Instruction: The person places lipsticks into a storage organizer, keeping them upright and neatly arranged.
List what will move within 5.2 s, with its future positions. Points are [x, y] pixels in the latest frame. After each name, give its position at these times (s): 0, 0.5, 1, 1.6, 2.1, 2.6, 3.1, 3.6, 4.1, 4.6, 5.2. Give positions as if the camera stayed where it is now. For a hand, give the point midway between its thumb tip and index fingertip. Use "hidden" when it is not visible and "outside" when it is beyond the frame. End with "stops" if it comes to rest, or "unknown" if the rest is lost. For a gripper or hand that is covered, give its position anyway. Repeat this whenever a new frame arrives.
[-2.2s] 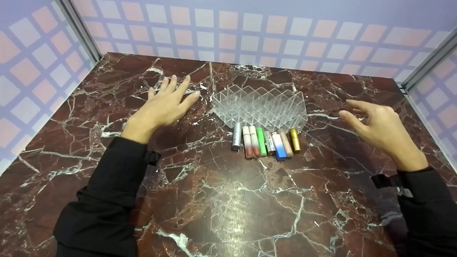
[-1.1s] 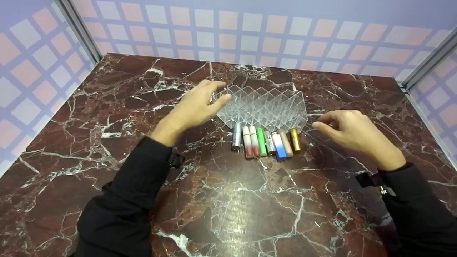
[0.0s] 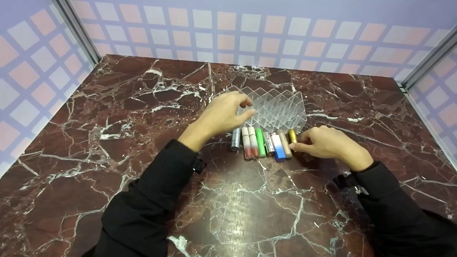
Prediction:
gold lipstick: [293, 138] [294, 141] [294, 140] [297, 130] [295, 111] [293, 102] [293, 101] [292, 101] [291, 100] [290, 97] [288, 95]
left hand: [251, 107] [253, 113] [260, 117] [265, 116] [274, 110] [282, 97] [285, 94] [287, 94] [288, 92] [288, 89] [288, 86]
right hand: [296, 147] [297, 149] [297, 148] [300, 137] [295, 121] [292, 112] [292, 110] [291, 108] [289, 106] [288, 104] [284, 103]

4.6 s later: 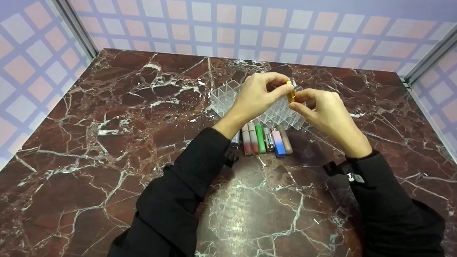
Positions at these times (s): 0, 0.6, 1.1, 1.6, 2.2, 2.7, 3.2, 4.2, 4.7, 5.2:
gold lipstick: [291, 92] [289, 90] [289, 91] [289, 93] [288, 95] [287, 97] [287, 97] stops

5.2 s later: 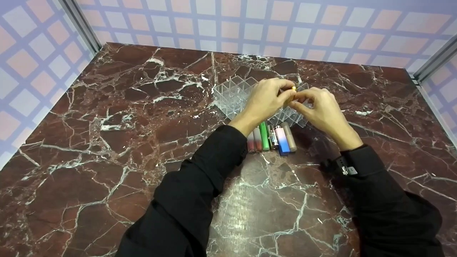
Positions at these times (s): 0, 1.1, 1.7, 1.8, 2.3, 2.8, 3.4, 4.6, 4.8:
left hand: [293, 88] [290, 91] [290, 93] [290, 93] [288, 96] [286, 100] [287, 99] [283, 97] [284, 101]

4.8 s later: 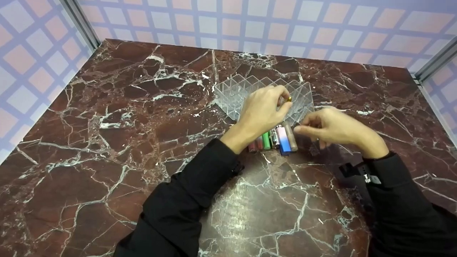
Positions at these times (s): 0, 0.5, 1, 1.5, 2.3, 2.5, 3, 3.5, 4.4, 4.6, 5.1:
beige lipstick tube: [291, 138] [291, 138] [292, 138] [293, 138] [296, 135] [297, 130] [300, 116] [299, 111] [296, 108] [296, 106] [294, 98]
left hand: [286, 100] [288, 110] [282, 125] [282, 126] [281, 126] [284, 125] [286, 111] [289, 102] [292, 97] [293, 97] [292, 89]
right hand: [297, 131] [294, 143] [294, 146] [298, 149] [300, 144] [302, 141] [302, 130] [302, 127] [297, 123] [295, 120] [292, 110]

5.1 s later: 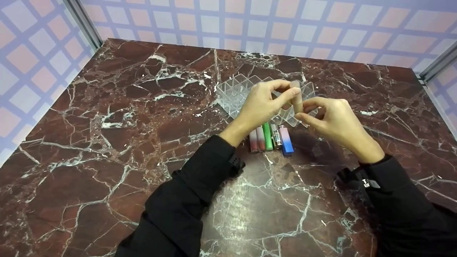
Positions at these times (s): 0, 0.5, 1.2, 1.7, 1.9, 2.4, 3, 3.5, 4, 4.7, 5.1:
beige lipstick tube: [297, 99] [298, 88] [290, 76] [288, 81] [288, 83] [287, 87] [287, 89] [287, 91] [285, 91] stops
left hand: [295, 89] [295, 78] [290, 68] [290, 74] [289, 75] [289, 78] [290, 80] [287, 85] [287, 85] [285, 89] [285, 90]
right hand: [295, 110] [295, 100] [287, 87] [287, 86] [287, 86] [287, 88] [290, 91] [295, 87] [307, 86] [306, 95] [305, 95]

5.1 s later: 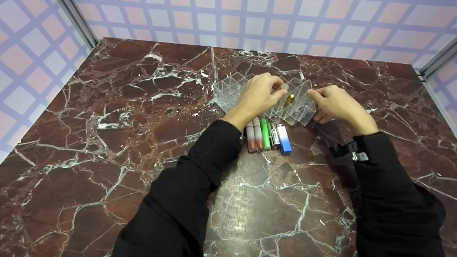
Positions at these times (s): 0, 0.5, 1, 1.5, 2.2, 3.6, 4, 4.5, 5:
left hand: [283, 89] [282, 89] [282, 88] [281, 87] [274, 82] [229, 108] [227, 113] [226, 119] [227, 119]
right hand: [303, 93] [303, 94] [303, 93] [303, 93] [307, 92] [250, 114] [242, 125] [237, 134] [233, 139]

